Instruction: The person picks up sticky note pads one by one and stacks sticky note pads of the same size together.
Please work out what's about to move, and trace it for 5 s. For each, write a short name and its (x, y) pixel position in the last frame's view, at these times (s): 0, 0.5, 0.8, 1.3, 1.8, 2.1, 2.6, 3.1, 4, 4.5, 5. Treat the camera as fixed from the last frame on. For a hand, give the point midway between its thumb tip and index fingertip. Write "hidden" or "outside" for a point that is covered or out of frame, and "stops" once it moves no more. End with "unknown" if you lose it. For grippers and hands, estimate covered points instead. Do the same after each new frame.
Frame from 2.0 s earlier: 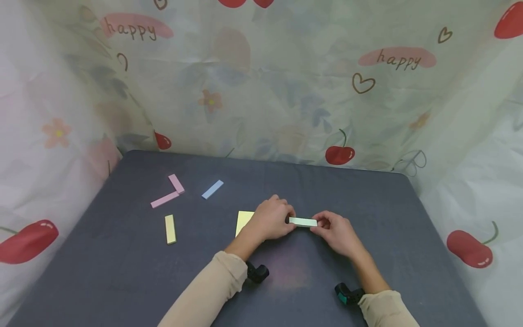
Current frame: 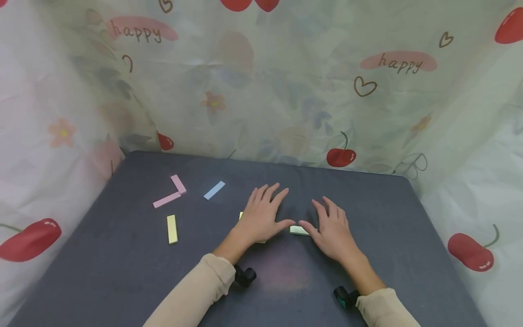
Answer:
left hand: (290, 204) (271, 201) (256, 198) (236, 195) (221, 191) (214, 190) (210, 190) (210, 193) (209, 195) (211, 193) (215, 191)
right hand: (306, 211) (300, 210) (289, 208) (268, 201) (251, 190) (238, 186) (225, 182) (221, 184) (224, 189) (225, 189) (231, 190)

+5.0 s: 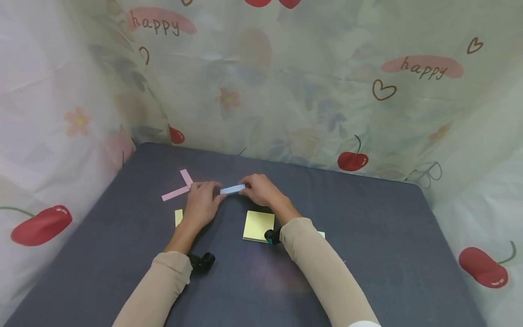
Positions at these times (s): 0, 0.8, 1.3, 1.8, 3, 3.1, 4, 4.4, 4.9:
narrow blue sticky note pad: (232, 190) (247, 191) (254, 196) (260, 200) (284, 204) (287, 206) (311, 216) (316, 223) (316, 227)
left hand: (224, 189) (238, 188) (248, 192) (258, 196) (273, 206) (276, 206) (302, 216) (305, 221) (306, 225)
right hand: (240, 188) (254, 193) (259, 198) (263, 202) (289, 205) (292, 206) (316, 216) (320, 223) (322, 227)

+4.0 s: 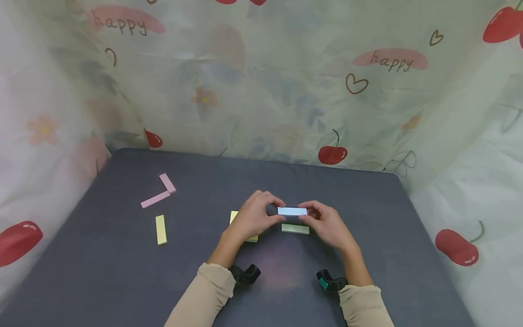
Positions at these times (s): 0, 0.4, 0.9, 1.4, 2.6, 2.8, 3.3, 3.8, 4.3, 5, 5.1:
narrow blue sticky note pad: (292, 212) (297, 219) (298, 222) (297, 224) stops
left hand: (284, 212) (288, 217) (289, 221) (288, 223) (286, 225) (286, 225) (285, 224) (287, 224) (290, 209) (261, 195) (255, 193)
right hand: (299, 211) (303, 218) (305, 222) (304, 225) (305, 229) stops

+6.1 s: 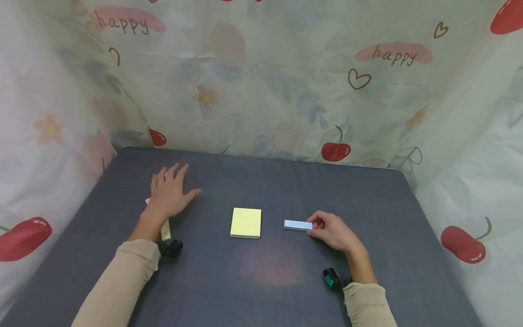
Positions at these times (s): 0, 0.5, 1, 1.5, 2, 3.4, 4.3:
narrow pink sticky note pad: (171, 180) (171, 180) (173, 181) (179, 180) (184, 186) (208, 175) (239, 180)
left hand: (196, 177) (184, 176) (180, 177) (185, 176) (187, 180) (202, 178) (232, 183)

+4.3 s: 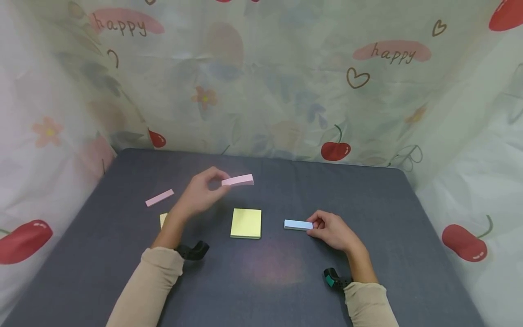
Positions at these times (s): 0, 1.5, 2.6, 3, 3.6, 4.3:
narrow pink sticky note pad: (238, 181) (282, 196) (287, 205) stops
left hand: (231, 183) (274, 197) (281, 208) (285, 214) (282, 209) (281, 202)
right hand: (306, 227) (309, 217) (298, 203) (299, 203) (299, 202) (295, 210)

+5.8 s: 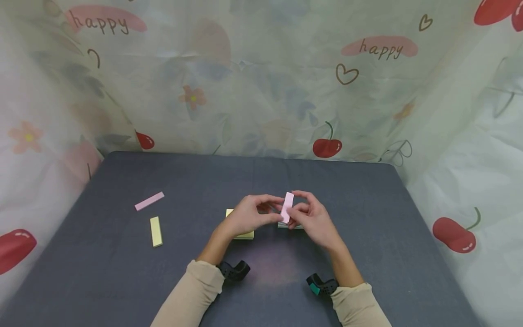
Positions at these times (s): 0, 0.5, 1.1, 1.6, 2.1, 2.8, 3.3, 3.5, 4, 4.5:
narrow pink sticky note pad: (287, 207) (286, 206) (285, 206) (291, 207) (294, 218) stops
left hand: (283, 207) (283, 211) (281, 212) (281, 208) (284, 216) (282, 219) stops
right hand: (288, 200) (292, 198) (295, 200) (299, 209) (303, 219) (302, 223) stops

